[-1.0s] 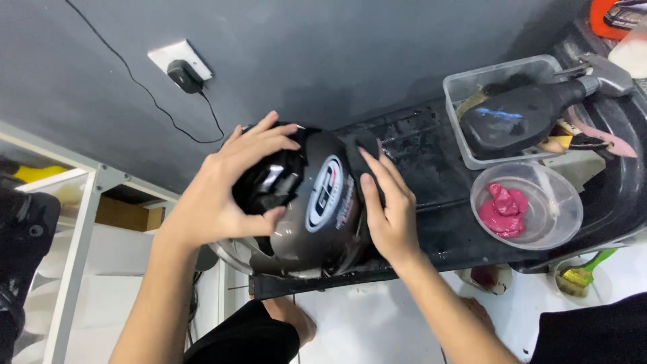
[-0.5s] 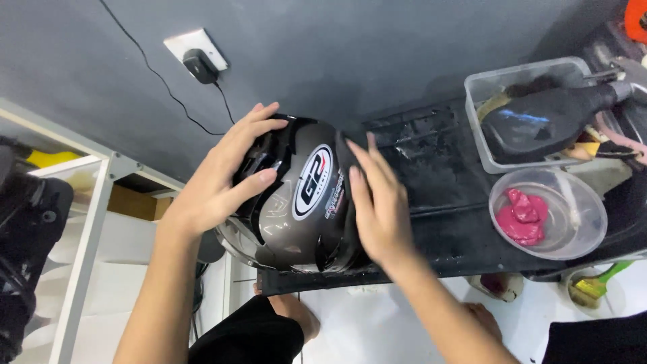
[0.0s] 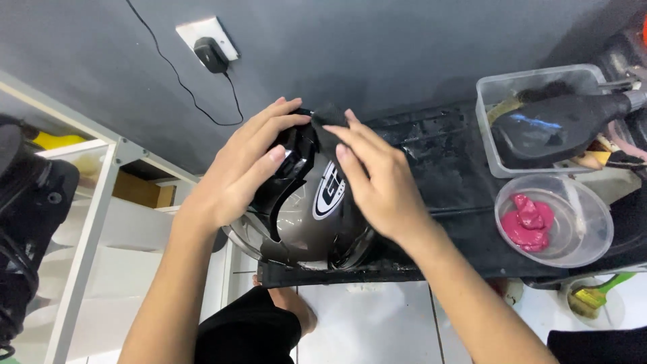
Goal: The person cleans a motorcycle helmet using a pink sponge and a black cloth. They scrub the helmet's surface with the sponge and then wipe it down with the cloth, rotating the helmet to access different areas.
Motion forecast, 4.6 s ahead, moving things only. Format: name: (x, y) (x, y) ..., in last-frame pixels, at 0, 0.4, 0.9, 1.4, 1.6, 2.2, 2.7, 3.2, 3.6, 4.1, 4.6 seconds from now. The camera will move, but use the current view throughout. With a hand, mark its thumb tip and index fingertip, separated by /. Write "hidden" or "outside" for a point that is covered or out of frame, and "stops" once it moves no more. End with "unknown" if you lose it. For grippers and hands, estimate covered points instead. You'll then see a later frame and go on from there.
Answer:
dark gray motorcycle helmet: (301, 192) (303, 189) (309, 185) (305, 194) (305, 194) (305, 199) (320, 212) (322, 223) (312, 224) (303, 218) (321, 165)
black cloth: (332, 126) (357, 155) (287, 233) (395, 170) (397, 183) (344, 122) (404, 184) (360, 159) (396, 232) (397, 228) hidden
left hand: (280, 145)/(309, 122) (289, 155)/(304, 120) (284, 144)/(304, 120) (305, 170)/(310, 125) (299, 162)/(308, 125) (299, 177)/(309, 133) (278, 217)/(306, 171) (311, 201)/(303, 147) (306, 191)/(298, 142) (264, 164)/(250, 144) (179, 162)/(235, 96)
right hand: (343, 155)/(324, 134) (358, 196)/(351, 167) (313, 266)/(287, 244) (382, 140)/(381, 128) (401, 183)/(407, 173) (347, 122)/(328, 104) (408, 204)/(409, 181) (372, 199)/(356, 167) (400, 239)/(397, 207) (395, 192)/(382, 180) (394, 234)/(391, 197)

